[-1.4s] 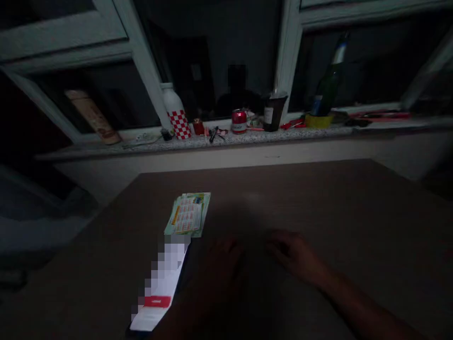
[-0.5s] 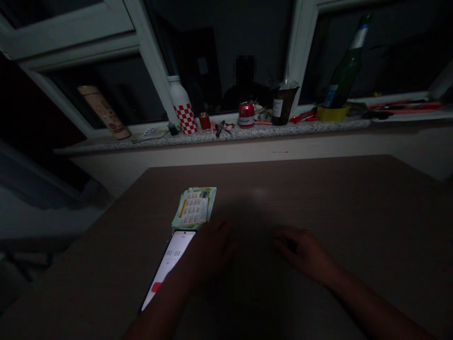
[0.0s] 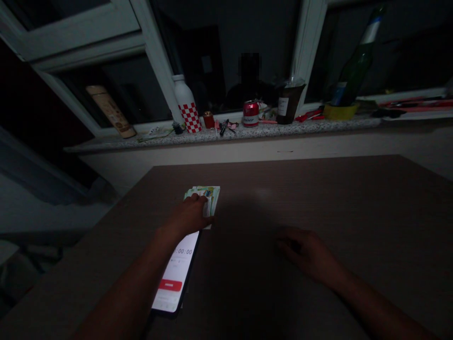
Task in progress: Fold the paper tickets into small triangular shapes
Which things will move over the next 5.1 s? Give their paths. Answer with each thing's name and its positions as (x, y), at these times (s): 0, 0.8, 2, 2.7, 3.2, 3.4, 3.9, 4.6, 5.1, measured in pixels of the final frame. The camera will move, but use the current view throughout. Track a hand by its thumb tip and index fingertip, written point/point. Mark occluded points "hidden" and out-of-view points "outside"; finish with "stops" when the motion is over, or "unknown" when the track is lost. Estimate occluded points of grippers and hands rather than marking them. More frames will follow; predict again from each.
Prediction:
green printed paper ticket: (205, 202) (207, 204) (262, 231) (267, 245) (276, 250) stops
left hand: (214, 218)/(208, 202) (205, 212)/(203, 217) (271, 251)/(277, 252) (252, 237)/(249, 229) (249, 244)/(251, 239) (252, 247)/(256, 240) (252, 255)/(260, 247) stops
right hand: (281, 244)/(277, 249) (281, 242)/(278, 249) (272, 262)/(265, 231) (283, 238)/(271, 226) (296, 232)/(288, 220) (295, 242)/(287, 226) (301, 241)/(293, 233) (305, 240)/(294, 229) (298, 242)/(282, 225)

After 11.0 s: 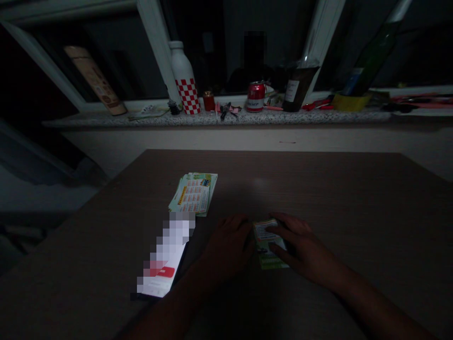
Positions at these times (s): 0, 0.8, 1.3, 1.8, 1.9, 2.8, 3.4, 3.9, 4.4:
left hand: (252, 241)/(256, 230) (259, 243)/(255, 231) (260, 247)/(252, 233) (260, 247)/(255, 234) (259, 247)/(258, 238) (258, 248)/(262, 247) (260, 247)/(265, 245) (268, 258)/(280, 253) (265, 257)/(278, 252)
right hand: (276, 246)/(266, 231) (276, 246)/(266, 231) (276, 244)/(267, 222) (272, 236)/(268, 217) (272, 236)/(269, 216) (277, 239)/(280, 208) (287, 240)/(284, 212) (287, 243)/(285, 213) (292, 259)/(286, 214)

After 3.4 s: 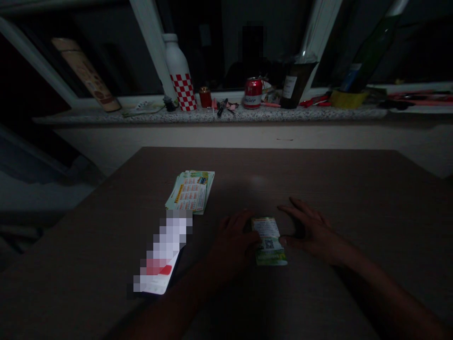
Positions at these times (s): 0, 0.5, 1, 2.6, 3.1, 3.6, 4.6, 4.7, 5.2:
green printed paper ticket: (268, 241) (270, 241) (271, 241) (271, 239) (270, 240) (270, 240) (269, 236) (270, 235) (273, 233)
left hand: (256, 245)/(261, 243) (264, 255)/(275, 250) (261, 254)/(274, 249) (268, 261)/(275, 251) (269, 260)/(275, 252) (269, 259)/(275, 250) (270, 251)/(273, 239) (279, 261)/(275, 235) (265, 242)/(272, 232)
right hand: (282, 237)/(280, 209) (283, 240)/(281, 210) (287, 255)/(282, 211) unknown

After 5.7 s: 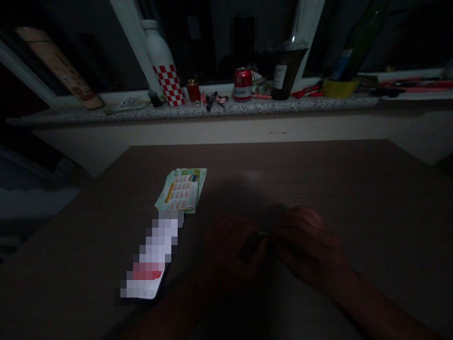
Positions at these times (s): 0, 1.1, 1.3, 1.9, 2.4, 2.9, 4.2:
green printed paper ticket: (264, 234) (260, 231) (263, 234) (272, 240) (271, 232) (267, 231) (258, 282)
left hand: (263, 241)/(262, 234) (239, 225)/(241, 224) (254, 237)/(257, 231) (265, 248)/(267, 252) (254, 241)/(255, 244) (246, 229)/(246, 228) (258, 236)/(256, 241)
right hand: (276, 240)/(273, 238) (281, 246)/(277, 246) (279, 244)/(275, 242) (283, 241)/(284, 243) (297, 223)/(302, 228) (287, 227)/(289, 232) (276, 288)/(264, 264)

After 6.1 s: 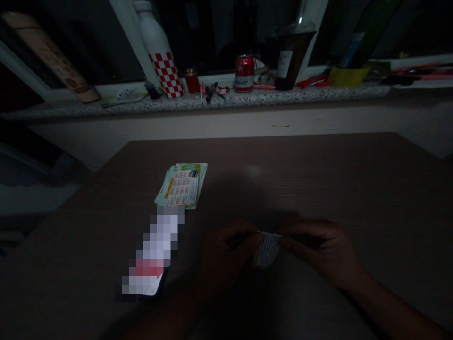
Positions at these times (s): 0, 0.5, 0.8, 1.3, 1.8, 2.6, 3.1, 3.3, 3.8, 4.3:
left hand: (261, 237)/(260, 239) (260, 238)/(262, 240) (261, 239)/(264, 241) (259, 238)/(263, 237) (259, 237)/(262, 237) (263, 247)/(266, 245) (266, 247)/(270, 246) (267, 247)/(271, 246) (264, 245)/(269, 244) (261, 242)/(265, 239)

